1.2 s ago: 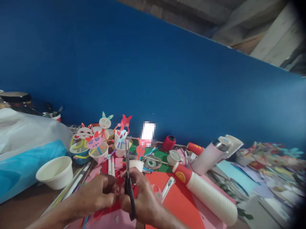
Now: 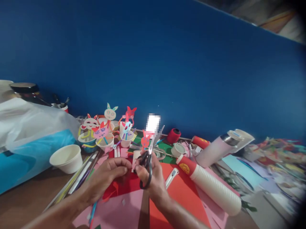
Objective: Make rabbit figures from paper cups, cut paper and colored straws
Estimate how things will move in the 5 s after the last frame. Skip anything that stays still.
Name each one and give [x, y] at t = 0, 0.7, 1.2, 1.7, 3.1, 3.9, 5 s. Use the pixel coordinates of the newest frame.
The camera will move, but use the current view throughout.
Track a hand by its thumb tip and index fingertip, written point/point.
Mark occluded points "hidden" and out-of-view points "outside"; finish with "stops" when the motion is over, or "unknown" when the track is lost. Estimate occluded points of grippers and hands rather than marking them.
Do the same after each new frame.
black-handled scissors: [149, 158] [131, 168] [127, 175] [127, 175] [127, 175] [127, 175] [133, 168]
small pink paper piece: [133, 167] [119, 152] [117, 154] [118, 152] [118, 153] [117, 154] [116, 155]
left hand: [131, 168]/[133, 169] [119, 153]/[115, 157] [118, 153]/[117, 155] [119, 153]/[119, 156] [120, 156]/[118, 159] [120, 155]/[119, 160] [118, 157]/[113, 159]
right hand: [137, 167]/[142, 157] [126, 180]/[125, 172] [121, 192]/[122, 176] [122, 189]/[121, 177] [124, 189]/[124, 172] [123, 189]/[121, 175] [128, 179]/[128, 170]

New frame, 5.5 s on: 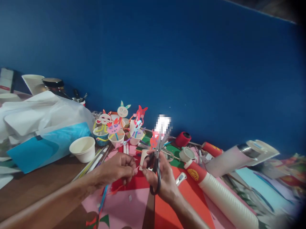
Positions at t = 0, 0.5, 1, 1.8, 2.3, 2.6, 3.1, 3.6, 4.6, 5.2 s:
black-handled scissors: [156, 160] [153, 164] [162, 156] [140, 168] [139, 169] [138, 169] [138, 170] [139, 170] [140, 173] [143, 175]
small pink paper piece: [138, 169] [139, 173] [145, 170] [131, 150] [131, 148] [131, 151] [132, 151] [132, 151] [129, 154] [126, 153]
left hand: [136, 173]/[136, 175] [134, 180]/[136, 181] [144, 170]/[143, 171] [130, 148]/[130, 152] [132, 151]/[131, 155] [133, 151]/[131, 156] [134, 152]/[130, 158] [134, 152]/[129, 160] [129, 156]/[129, 160] [129, 159]/[129, 163]
right hand: [142, 172]/[148, 155] [143, 174]/[146, 161] [149, 163]/[154, 156] [136, 182]/[135, 170] [134, 184]/[134, 168] [134, 182]/[133, 171] [134, 182]/[133, 171] [134, 181]/[134, 172] [136, 185]/[135, 177] [138, 188]/[138, 176]

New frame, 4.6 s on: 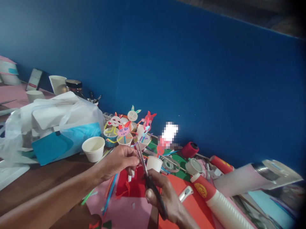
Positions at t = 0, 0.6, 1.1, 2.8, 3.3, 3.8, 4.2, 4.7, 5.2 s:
black-handled scissors: [149, 180] [151, 182] [155, 182] [129, 201] stops
small pink paper piece: [139, 158] [136, 158] [139, 156] [140, 150] [150, 168] [149, 170] [150, 168] [145, 161] [140, 145]
left hand: [139, 161]/[139, 165] [139, 164]/[139, 168] [141, 164]/[138, 169] [139, 149]/[139, 153] [151, 168]/[151, 170] [152, 172]/[150, 174] [150, 167]/[149, 171] [145, 159]/[140, 169] [138, 145]/[137, 151]
right hand: [146, 192]/[143, 183] [146, 196]/[145, 182] [151, 193]/[150, 179] unknown

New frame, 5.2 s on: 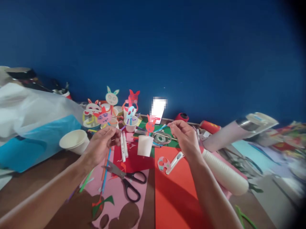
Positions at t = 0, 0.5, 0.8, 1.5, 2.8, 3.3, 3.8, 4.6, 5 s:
small pink paper piece: [119, 130] [108, 128] [118, 136] [134, 141] [136, 138] [139, 139] [141, 145] [116, 125] [118, 126]
pink paper sheet with cut-out holes: [120, 193] [120, 193] [120, 193] [120, 193] [120, 193] [120, 193] [120, 193] [120, 193] [108, 200]
left hand: [117, 130]/[116, 137] [108, 128]/[100, 144] [117, 134]/[113, 145] [132, 142]/[135, 147] [135, 140]/[135, 143] [137, 140]/[138, 145] [141, 146]/[142, 148] [116, 125]/[115, 127] [117, 126]/[118, 127]
right hand: [171, 125]/[168, 127] [160, 132]/[159, 134] [159, 132]/[158, 134] [145, 140]/[144, 145] [158, 133]/[157, 136] [146, 139]/[144, 141] [145, 144]/[144, 148] [123, 180]/[126, 178] [126, 190]/[127, 181]

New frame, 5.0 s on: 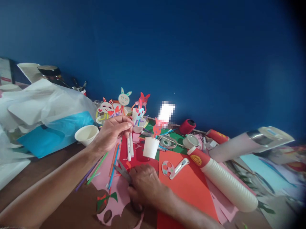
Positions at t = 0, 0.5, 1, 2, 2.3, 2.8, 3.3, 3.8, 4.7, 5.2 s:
black-handled scissors: [128, 177] [131, 193] stops
small pink paper piece: [132, 124] [140, 132] [142, 131] [148, 145] [149, 145] [147, 142] [144, 139] [145, 139] [141, 136] [149, 146]
pink paper sheet with cut-out holes: [117, 192] [127, 194] stops
left hand: [132, 125]/[132, 126] [139, 132]/[138, 133] [143, 132]/[142, 134] [149, 146]/[149, 150] [148, 146]/[150, 149] [147, 143]/[148, 146] [143, 141]/[143, 146] [145, 139]/[141, 148] [142, 139]/[138, 146] [150, 149]/[152, 151]
right hand: [132, 187]/[133, 178] [136, 179]/[139, 174] [176, 138]/[173, 140] [151, 146]/[151, 149] [151, 146]/[151, 149] [164, 136]/[164, 139] [163, 138]/[163, 141] [163, 138]/[163, 140] [163, 137]/[162, 139] [152, 146]/[149, 147]

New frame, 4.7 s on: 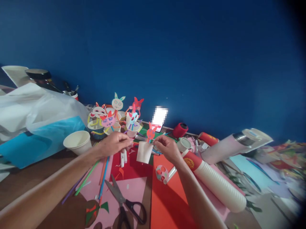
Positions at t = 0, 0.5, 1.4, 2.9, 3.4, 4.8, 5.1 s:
small pink paper piece: [133, 141] [142, 151] [129, 158] [133, 156] [133, 156] [131, 155] [131, 155]
white paper cup with red rabbit figure: [144, 152] [144, 152] [144, 152] [160, 144] [160, 152] [153, 156] [153, 156]
left hand: [135, 144]/[131, 152] [143, 154]/[145, 156] [130, 157]/[129, 159] [133, 155]/[134, 160] [134, 156]/[134, 160] [132, 155]/[132, 159] [132, 154]/[132, 157]
right hand: [156, 142]/[155, 144] [145, 151]/[142, 152] [133, 163]/[130, 160] [156, 153]/[163, 134] [159, 160]/[162, 141] [140, 137]/[141, 133] [139, 137]/[140, 134]

